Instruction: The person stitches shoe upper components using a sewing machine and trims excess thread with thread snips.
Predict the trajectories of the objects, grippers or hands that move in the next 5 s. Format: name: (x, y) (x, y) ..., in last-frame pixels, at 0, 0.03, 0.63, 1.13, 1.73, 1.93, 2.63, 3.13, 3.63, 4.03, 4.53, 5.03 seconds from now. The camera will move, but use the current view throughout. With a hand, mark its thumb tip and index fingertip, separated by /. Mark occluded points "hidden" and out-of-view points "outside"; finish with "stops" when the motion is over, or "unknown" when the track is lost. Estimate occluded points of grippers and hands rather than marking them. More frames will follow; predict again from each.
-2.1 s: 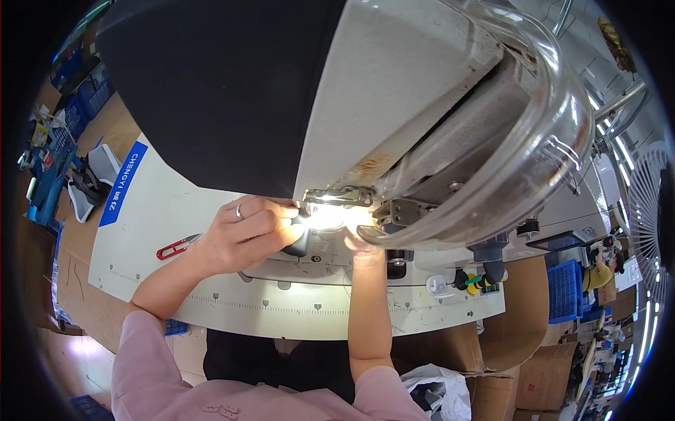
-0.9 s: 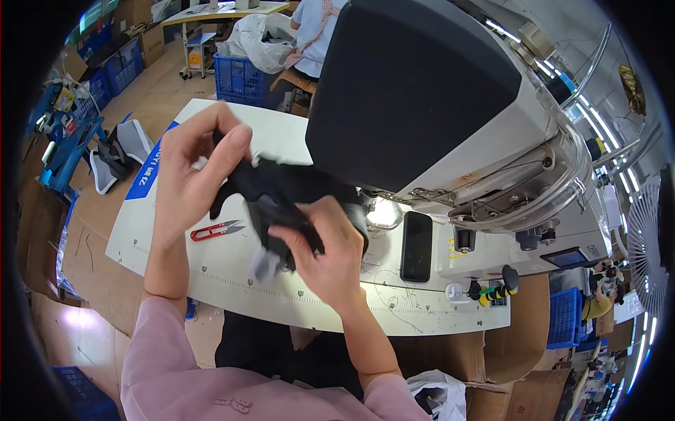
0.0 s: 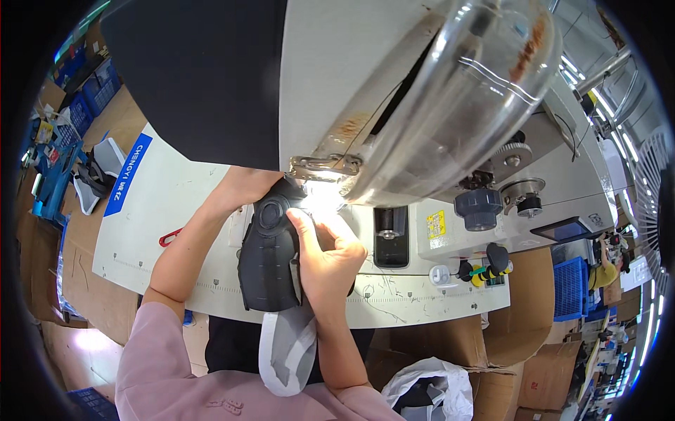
black shoe upper with grey-white lining: (274, 276) (273, 276) (270, 269) (276, 264) (315, 267) (283, 272) (268, 275) (272, 276) (363, 311) (412, 404) hidden hidden
red thread snips: (171, 238) (171, 238) (171, 238) (171, 238) (171, 238) (181, 236) (208, 281) (219, 255) (195, 227) (195, 228) (190, 235) (190, 235)
left hand: (287, 166)/(297, 154) (288, 165)/(297, 153) (294, 162)/(297, 153) (282, 150)/(290, 141) (224, 193)/(228, 180) (177, 240)/(179, 228) (216, 288)/(207, 279) (226, 260)/(216, 251) (195, 224)/(190, 210) (197, 225)/(190, 206) (127, 251)/(115, 237) (118, 166)/(109, 164)
right hand: (296, 213)/(304, 228) (294, 213)/(303, 228) (292, 211)/(304, 215) (305, 215)/(309, 218) (292, 271)/(301, 252) (260, 291)/(258, 285) (256, 301)/(250, 280) (255, 301)/(250, 280) (338, 345)/(346, 325) (390, 409)/(403, 406) (422, 332)/(425, 330) (200, 281)/(197, 275)

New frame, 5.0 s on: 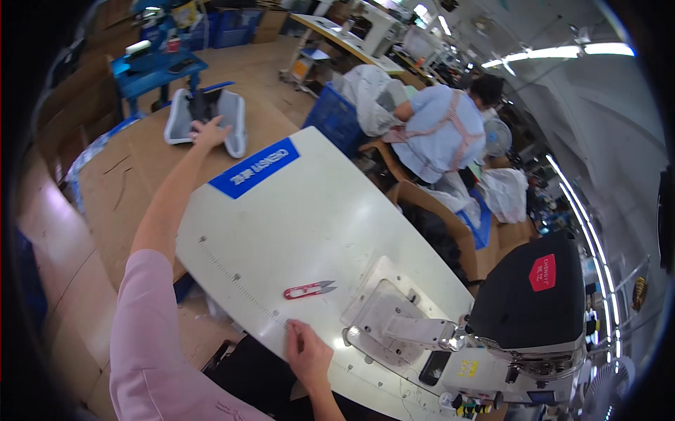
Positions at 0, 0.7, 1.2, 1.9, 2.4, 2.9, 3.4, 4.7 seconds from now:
black shoe upper with grey-white lining: (225, 119) (176, 157) (118, 213) (387, 389) (389, 283) (416, 340) (424, 348) (428, 356)
left hand: (231, 131)/(222, 119) (151, 169)/(152, 166) (140, 215)/(140, 192) (373, 354)/(428, 345) (411, 260)/(426, 257) (409, 325)/(433, 329) (420, 331)/(441, 327) (421, 341)/(441, 336)
right hand: (290, 328)/(291, 323) (290, 326)/(291, 320) (300, 354)/(304, 335) (442, 370)/(453, 357) (428, 299)/(423, 298) (450, 344)/(447, 343) (439, 355)/(437, 355) (432, 355)/(435, 346)

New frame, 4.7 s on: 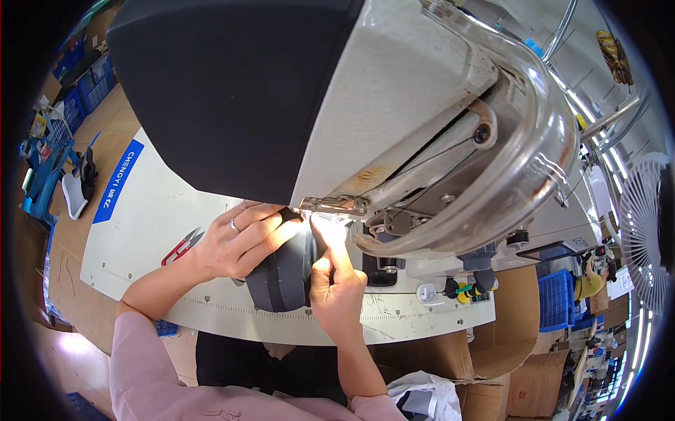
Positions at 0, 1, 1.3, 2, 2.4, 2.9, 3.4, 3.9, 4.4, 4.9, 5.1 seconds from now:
black shoe upper with grey-white lining: (285, 263) (283, 242) (281, 235) (304, 241) (298, 233) (297, 233) (303, 224) (296, 217) (277, 208) (214, 267) (211, 287)
left hand: (271, 246)/(286, 228) (290, 297)/(286, 276) (296, 291)/(289, 270) (288, 270)/(289, 251) (276, 262)/(289, 254) (279, 267)/(288, 257) (275, 243)/(284, 236) (278, 220)/(287, 215) (267, 213)/(276, 194) (183, 312)/(163, 211) (174, 293)/(182, 268)
right hand: (319, 256)/(319, 242) (324, 246)/(319, 258) (331, 238)/(323, 247) (341, 256)/(338, 237) (316, 262)/(316, 259) (313, 270)/(312, 269) (312, 246)/(313, 245) (312, 237)/(322, 228) (302, 238)/(315, 224) (223, 305)/(222, 276) (259, 305)/(260, 283)

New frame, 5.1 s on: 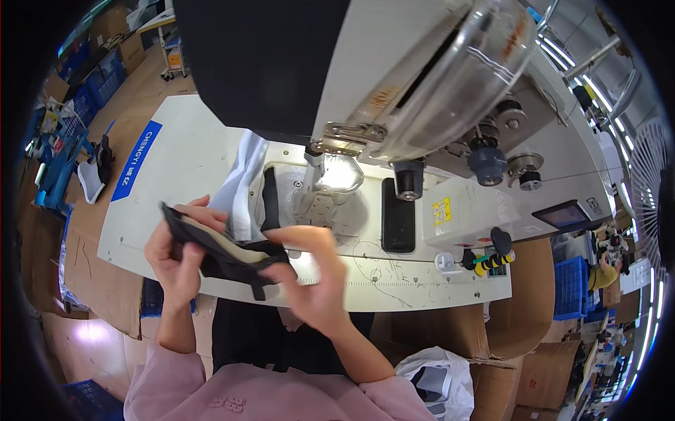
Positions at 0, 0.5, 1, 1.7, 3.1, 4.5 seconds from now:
black shoe upper with grey-white lining: (230, 240) (238, 255) (289, 243) (288, 235) (307, 221) (323, 220)
left hand: (193, 243)/(202, 223) (186, 248)/(192, 224) (284, 210)/(277, 215) (283, 197)/(280, 202) (283, 294)/(308, 265) (268, 249)/(309, 230)
right hand: (277, 260)/(279, 237) (311, 217)/(308, 214) (338, 207)/(350, 193) (336, 201)/(336, 185) (357, 228)/(334, 208) (358, 234)/(329, 215)

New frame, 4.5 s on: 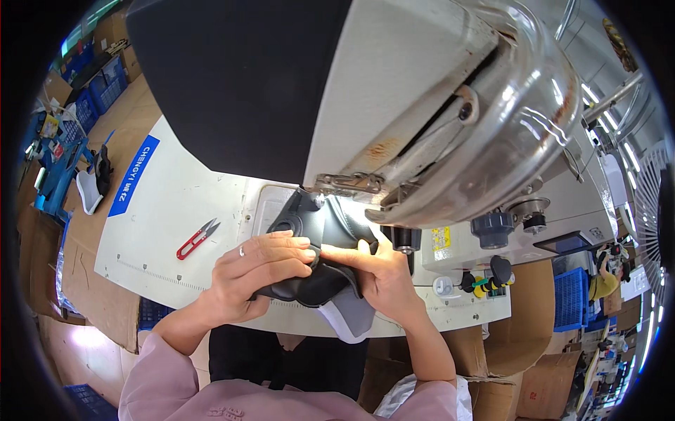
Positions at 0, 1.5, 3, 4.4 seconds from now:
black shoe upper with grey-white lining: (319, 253) (328, 260) (301, 212) (305, 232)
left hand: (263, 281)/(305, 265) (268, 240)/(299, 221) (289, 218)/(299, 207) (287, 230)/(302, 230)
right hand: (355, 265)/(326, 247) (357, 237)/(364, 226) (349, 197)/(341, 194) (358, 202)/(355, 208)

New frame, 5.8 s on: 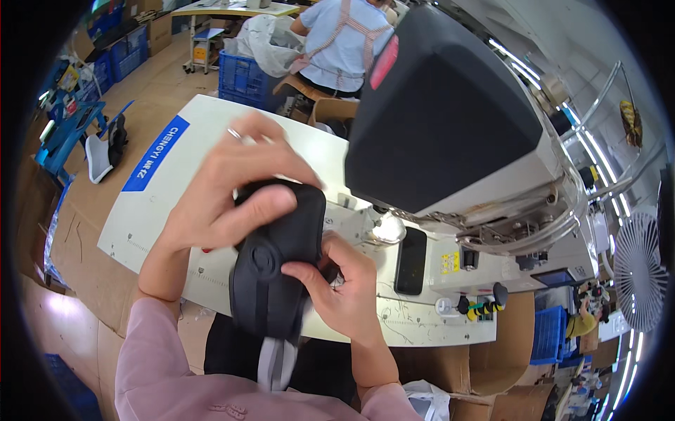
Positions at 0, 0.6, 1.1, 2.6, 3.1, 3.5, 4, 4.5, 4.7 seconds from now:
black shoe upper with grey-white lining: (274, 268) (346, 294) (350, 287) (325, 287) (308, 285) (316, 288) (355, 315) (389, 419) (403, 417)
red thread snips: (207, 248) hidden hidden (231, 232) (251, 293) (265, 267) (235, 220) (234, 218) (229, 219)
left hand: (300, 190)/(292, 174) (353, 202)/(359, 191) (363, 200)/(370, 184) (237, 231)/(238, 220) (246, 301)/(244, 287) (260, 275)/(258, 262) (240, 229)/(237, 219) (233, 224)/(230, 202) (202, 224)/(200, 202)
right hand: (290, 261)/(316, 260) (363, 252)/(360, 250) (364, 249)/(359, 247) (306, 305)/(307, 303) (291, 306)/(290, 298) (293, 307)/(290, 299) (325, 332)/(328, 325) outside (385, 410)/(385, 412)

